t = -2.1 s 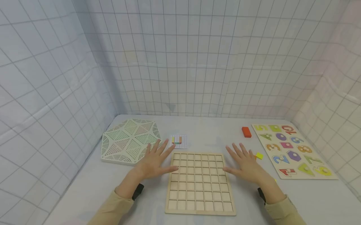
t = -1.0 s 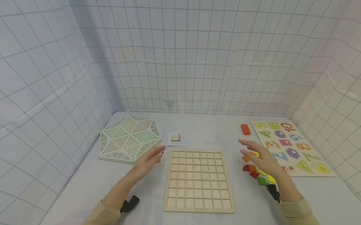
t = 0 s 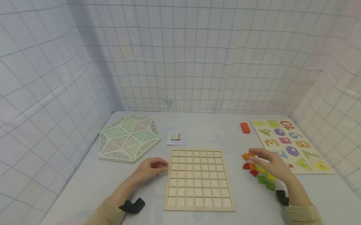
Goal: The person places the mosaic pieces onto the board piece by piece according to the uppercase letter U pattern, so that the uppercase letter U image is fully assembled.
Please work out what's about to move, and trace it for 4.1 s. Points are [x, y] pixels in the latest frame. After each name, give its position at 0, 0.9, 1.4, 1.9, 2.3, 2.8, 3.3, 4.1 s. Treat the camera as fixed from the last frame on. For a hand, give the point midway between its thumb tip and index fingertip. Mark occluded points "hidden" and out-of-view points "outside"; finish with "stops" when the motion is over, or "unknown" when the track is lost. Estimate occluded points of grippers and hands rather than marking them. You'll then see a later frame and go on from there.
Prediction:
right hand: [245, 155] [252, 161] [253, 163] [254, 164] [252, 165] stops

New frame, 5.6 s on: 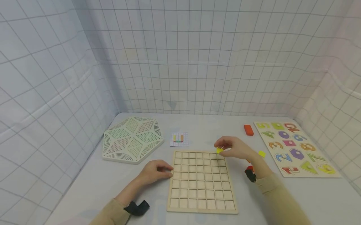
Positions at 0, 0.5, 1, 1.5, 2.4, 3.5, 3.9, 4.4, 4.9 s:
yellow square tile: [219, 151] [195, 150] [186, 157] [185, 160] stops
right hand: [211, 150] [187, 150] [177, 157] [177, 159] [177, 160] [176, 161] [180, 151] [212, 136] [241, 141]

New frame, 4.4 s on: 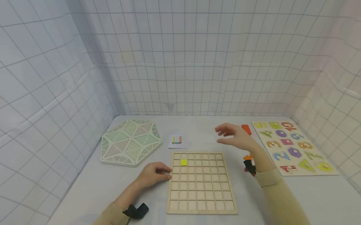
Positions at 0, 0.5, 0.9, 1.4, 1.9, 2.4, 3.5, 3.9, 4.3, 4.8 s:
right hand: [210, 137] [239, 140] [247, 149] [248, 155] [252, 159] [255, 160] [259, 166] [261, 168] stops

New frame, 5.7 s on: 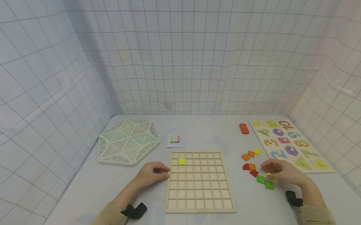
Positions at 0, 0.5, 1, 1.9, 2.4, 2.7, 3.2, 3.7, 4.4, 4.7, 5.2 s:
yellow square tile: [269, 175] [270, 176] [270, 176] [268, 175] [267, 175] [266, 174] [262, 167] [237, 154] [189, 156] [183, 160] [181, 164]
right hand: [258, 172] [258, 174] [258, 174] [256, 173] [255, 174] [255, 173] [253, 167] [229, 154] [181, 155] [174, 160] [172, 162]

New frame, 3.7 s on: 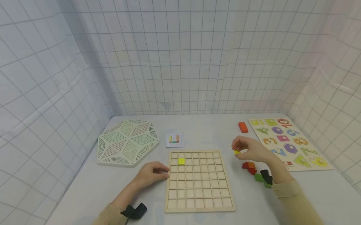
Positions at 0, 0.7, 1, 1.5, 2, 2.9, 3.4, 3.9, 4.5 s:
yellow square tile: [237, 153] [189, 155] [182, 160] [181, 163] [181, 165] stops
right hand: [228, 152] [181, 155] [174, 160] [172, 162] [172, 164] [171, 166] [171, 167] [171, 167] [175, 156]

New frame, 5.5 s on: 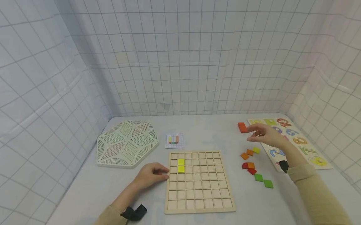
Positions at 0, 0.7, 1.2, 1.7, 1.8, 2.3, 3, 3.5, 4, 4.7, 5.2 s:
right hand: [241, 135] [249, 142] [250, 145] [250, 147] stops

